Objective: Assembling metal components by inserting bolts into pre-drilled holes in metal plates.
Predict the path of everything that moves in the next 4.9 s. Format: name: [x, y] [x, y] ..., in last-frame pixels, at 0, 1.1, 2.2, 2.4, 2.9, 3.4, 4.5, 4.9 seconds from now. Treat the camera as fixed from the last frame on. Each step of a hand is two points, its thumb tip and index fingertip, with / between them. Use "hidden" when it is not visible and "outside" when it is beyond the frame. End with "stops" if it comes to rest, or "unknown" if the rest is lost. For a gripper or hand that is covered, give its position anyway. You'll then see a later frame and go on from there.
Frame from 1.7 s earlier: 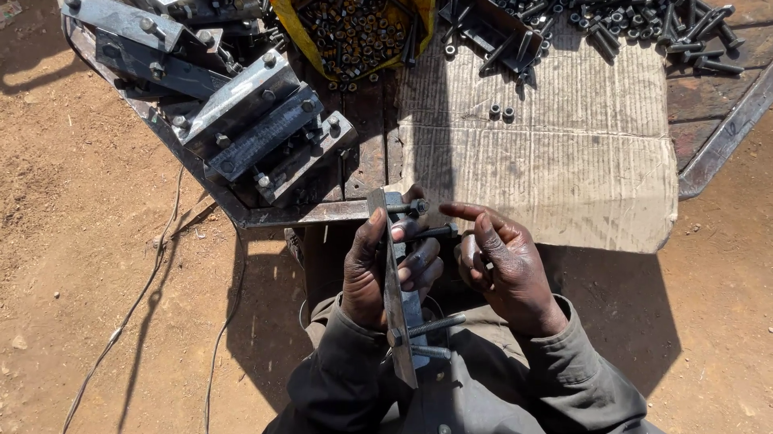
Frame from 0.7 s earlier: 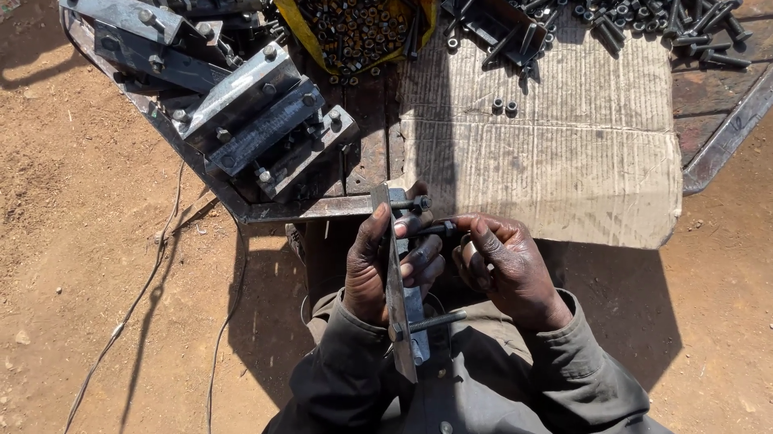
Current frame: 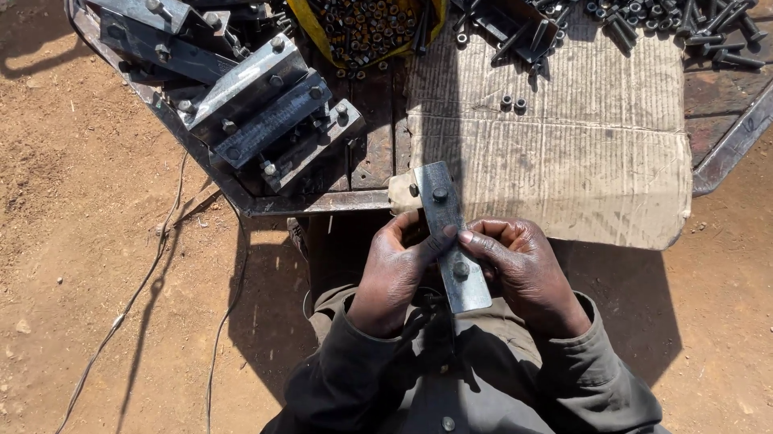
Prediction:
steel angle bracket with bolts: [449, 237] [373, 220] [366, 227] [362, 227] stops
small steel nut: hidden [449, 245] [434, 257] [433, 259] [425, 257] [426, 260] [417, 283] [409, 286]
left hand: [461, 228]/[445, 215] [353, 205]/[366, 202] [358, 195]/[367, 192] [361, 204]/[368, 204] [344, 199]/[360, 204] [348, 200]/[364, 213] [337, 202]/[361, 219] [336, 202]/[367, 232]
right hand: [457, 238]/[455, 251] [448, 242]/[429, 229] [427, 261]/[431, 248] [420, 266]/[428, 253] [408, 270]/[425, 259] [417, 259]/[423, 243] [443, 274]/[421, 279] [440, 274]/[420, 279]

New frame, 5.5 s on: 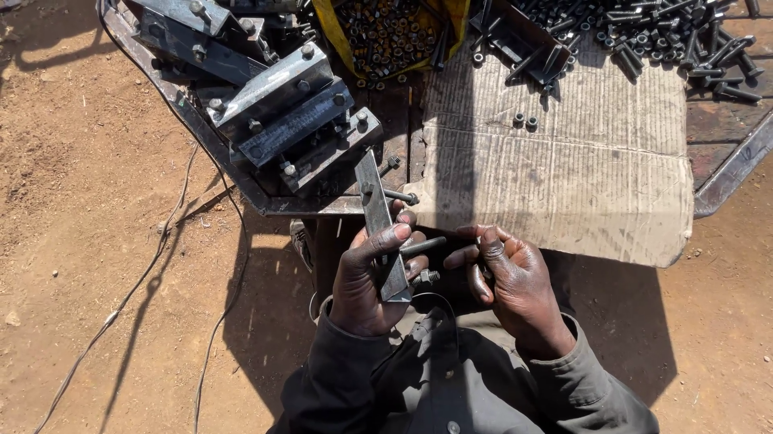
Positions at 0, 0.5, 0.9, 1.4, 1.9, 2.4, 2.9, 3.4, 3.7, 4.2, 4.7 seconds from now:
steel angle bracket with bolts: [383, 227] [390, 225] [396, 229] [397, 230] [399, 233] [381, 229] [378, 225] [232, 8] [248, 48] [231, 59] [231, 59]
steel angle bracket with bolts: [523, 40] [523, 40] [523, 40] [523, 40] [523, 40] [523, 40] [523, 40] [523, 40] [523, 40] [519, 40] [457, 67]
small steel nut: [393, 163] [408, 153] [414, 157] [420, 158] [423, 160] [401, 151] [399, 151] hidden hidden hidden hidden
small steel nut: [426, 277] [432, 282] [436, 288] [436, 295] [439, 299] [421, 293] [422, 292] hidden hidden hidden hidden
small steel nut: hidden [464, 245] [469, 250] [463, 259] [466, 261] [445, 256] [437, 255] hidden hidden hidden hidden
left hand: [410, 230]/[406, 204] [415, 238]/[410, 211] [420, 241]/[409, 223] [422, 244]/[400, 236] [423, 249]/[405, 237] [400, 240]/[381, 239] [405, 245]/[381, 234] [228, 70]/outside [225, 73]/[228, 58] [361, 138]/[362, 129] [458, 92]/[456, 93]
right hand: [481, 230]/[457, 230] [462, 254]/[466, 251] [460, 261]/[471, 258] [452, 256]/[454, 250] [499, 232]/[461, 245] [482, 239]/[452, 256] [466, 251]/[463, 292] [472, 242]/[489, 291] [489, 231]/[485, 273] [549, 25]/[567, 29] [493, 95]/[511, 115]

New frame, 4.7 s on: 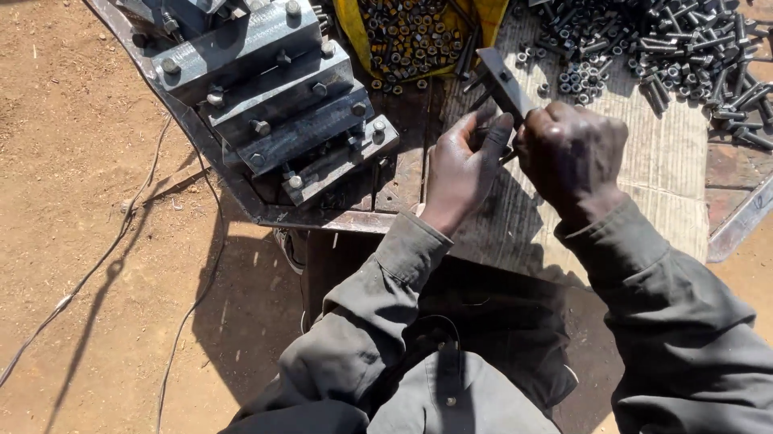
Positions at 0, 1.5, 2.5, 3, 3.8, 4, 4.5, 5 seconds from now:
steel angle bracket with bolts: [510, 94] [474, 323] [456, 325] [461, 321] [430, 304] [427, 302] [425, 300] [414, 299]
small steel nut: hidden [519, 271] [502, 274] [487, 265] [442, 237] [437, 235] [436, 233] [430, 234]
left hand: [507, 122]/[495, 116] [440, 242]/[486, 252] [424, 237]/[462, 264] [422, 238]/[464, 256] [404, 239]/[419, 236] [400, 237]/[415, 235] [398, 238]/[413, 235] [388, 236]/[405, 235]
right hand: [528, 119]/[545, 143] [511, 275]/[509, 269] [541, 272]/[513, 283] [553, 255]/[530, 254] [499, 285]/[492, 275] [491, 292]/[488, 276] [483, 291]/[488, 285] [477, 314]/[496, 306]

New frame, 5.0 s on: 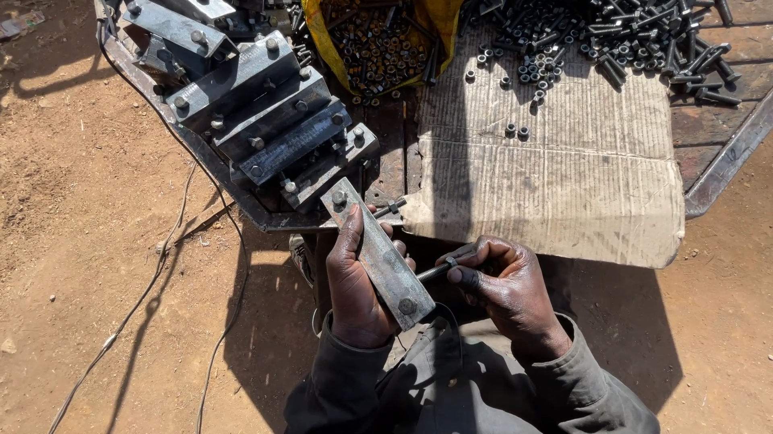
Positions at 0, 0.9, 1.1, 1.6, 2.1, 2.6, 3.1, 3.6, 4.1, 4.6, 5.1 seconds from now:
steel angle bracket with bolts: [376, 253] [393, 263] [380, 257] [372, 257] [373, 253] [400, 251] [417, 268] [422, 274] [434, 281] [440, 284] [433, 286]
small steel nut: [393, 206] [415, 213] [403, 208] [398, 208] [395, 204] [422, 209] [445, 220] [445, 205] [439, 208] [445, 209] [435, 211]
small steel nut: [451, 262] [467, 286] [457, 275] [445, 281] [441, 275] [443, 272] [446, 270] [418, 262] [430, 271] [443, 285] [419, 278]
small steel nut: hidden hidden hidden hidden hidden hidden [525, 231] [507, 228] [486, 226] stops
left hand: [356, 210]/[373, 210] [378, 214]/[395, 211] [366, 210]/[385, 207] [357, 207]/[376, 207] [357, 208]/[376, 205] [433, 230]/[384, 187] [429, 259]/[404, 202] [429, 264]/[426, 203] [439, 273]/[447, 203] [446, 284]/[448, 208] [442, 284]/[456, 213]
right hand: [444, 272]/[462, 265] [458, 255]/[465, 299] [495, 237]/[456, 255] [471, 253]/[450, 281] [462, 253]/[450, 282] [415, 312]/[424, 320] [526, 224]/[513, 204] [518, 213]/[482, 223] [478, 237]/[489, 213] [482, 229]/[490, 221] [524, 217]/[502, 228]

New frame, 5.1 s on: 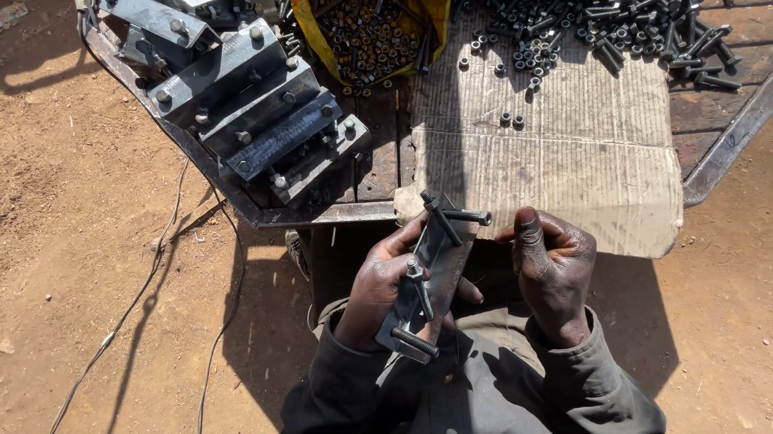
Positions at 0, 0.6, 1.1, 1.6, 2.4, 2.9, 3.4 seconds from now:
steel angle bracket with bolts: [429, 280] [430, 277] [427, 279] [431, 277] [429, 281] [446, 287] [444, 281]
small steel nut: [430, 203] [431, 206] [428, 208] [431, 206] [428, 209] [445, 212] [445, 205]
small steel nut: [414, 272] [415, 268] [410, 270] [414, 266] [418, 275] [451, 289] [452, 285]
left hand: [437, 278]/[452, 205] [435, 277]/[456, 217] [432, 278]/[457, 220] [438, 275]/[465, 217] [436, 279]/[459, 213] [453, 285]/[460, 210] [445, 284]/[441, 209]
right hand: [522, 209]/[500, 220] [519, 213]/[500, 223] [524, 214]/[505, 226] [516, 213]/[496, 222] [496, 217]/[492, 218] [492, 215]/[486, 232] [485, 213]/[493, 207]

